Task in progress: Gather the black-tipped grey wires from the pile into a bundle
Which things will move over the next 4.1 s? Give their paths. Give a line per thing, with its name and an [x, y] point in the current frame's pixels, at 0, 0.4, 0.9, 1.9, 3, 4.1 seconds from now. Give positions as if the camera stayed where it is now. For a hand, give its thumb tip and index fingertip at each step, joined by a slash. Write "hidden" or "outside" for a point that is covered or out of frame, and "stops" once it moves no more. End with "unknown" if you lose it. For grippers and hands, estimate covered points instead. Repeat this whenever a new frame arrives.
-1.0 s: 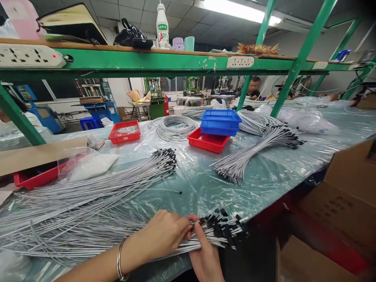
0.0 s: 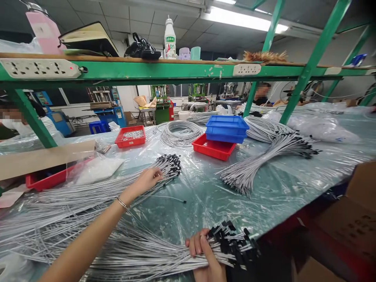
bundle of black-tipped grey wires: [170, 258] [170, 257] [175, 262] [177, 266] [172, 256] [175, 249]
left hand: [163, 177]/[161, 178] [167, 172]/[164, 177] [196, 241]/[194, 243] [192, 242]/[189, 245] [182, 200]/[179, 199] [176, 184]/[175, 185]
right hand: [204, 234]/[201, 234] [203, 235]/[201, 234] [202, 236]/[200, 228] [204, 236]/[200, 234] [205, 235]/[202, 218] [206, 233]/[204, 227]

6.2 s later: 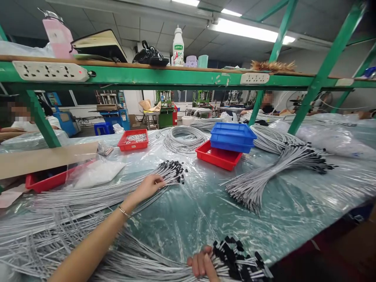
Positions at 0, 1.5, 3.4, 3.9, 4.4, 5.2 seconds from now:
bundle of black-tipped grey wires: [173, 270] [170, 280] hidden hidden [171, 274] outside
right hand: [208, 250]/[204, 250] [207, 258]/[204, 246] unknown

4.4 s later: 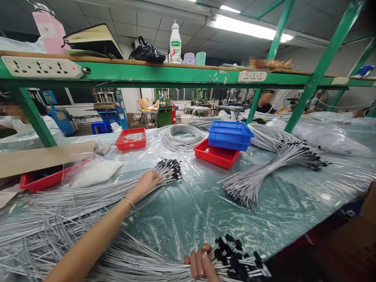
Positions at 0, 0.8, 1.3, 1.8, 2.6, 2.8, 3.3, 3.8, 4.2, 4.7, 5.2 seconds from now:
bundle of black-tipped grey wires: [167, 270] outside [172, 278] [168, 269] [170, 276] [172, 270] [168, 274] outside [168, 273] [169, 276] outside
left hand: [163, 176]/[160, 181] [179, 247]/[182, 249] [188, 243]/[187, 242] [169, 188]/[164, 193] [194, 246]/[184, 248] [170, 191]/[166, 190] [176, 198]/[174, 202] [192, 260]/[191, 265] [161, 183]/[160, 183] [166, 187]/[162, 189] [191, 252]/[186, 245]
right hand: [207, 254]/[204, 246] [202, 249]/[201, 241] [204, 247]/[200, 244] [202, 251]/[201, 234] [206, 249]/[202, 247] [208, 246]/[205, 249] [204, 248]/[200, 234] [206, 251]/[200, 246] [207, 249]/[204, 249] [203, 250]/[202, 245] [205, 249]/[200, 249]

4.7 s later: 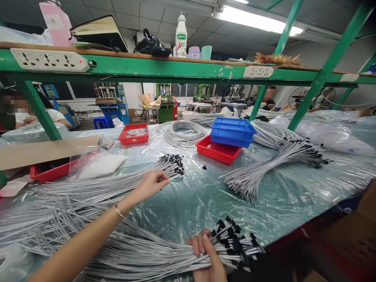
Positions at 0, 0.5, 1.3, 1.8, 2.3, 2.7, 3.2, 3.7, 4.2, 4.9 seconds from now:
bundle of black-tipped grey wires: [173, 258] [173, 263] [173, 257] [173, 261] [175, 253] [173, 255] [172, 256] [172, 256] [170, 261] [168, 252]
left hand: [170, 179]/[166, 182] [194, 238]/[188, 232] [176, 178]/[173, 181] [191, 225]/[187, 225] [170, 170]/[166, 175] [170, 170]/[166, 171] [175, 168]/[174, 174] [185, 214]/[195, 211] [190, 233]/[194, 236] [178, 201]/[177, 193]
right hand: [205, 236]/[204, 232] [206, 235]/[202, 236] [205, 235]/[203, 221] [208, 235]/[203, 237] [210, 235]/[205, 241] [209, 237]/[205, 241] unknown

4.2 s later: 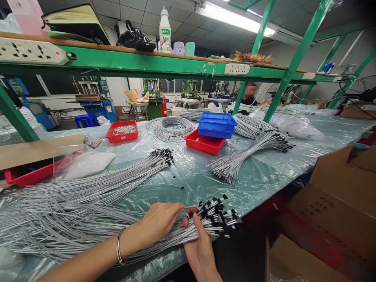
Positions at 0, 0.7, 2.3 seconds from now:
left hand: [181, 215]/[185, 217] [170, 190]/[169, 184] [162, 165]/[161, 165]

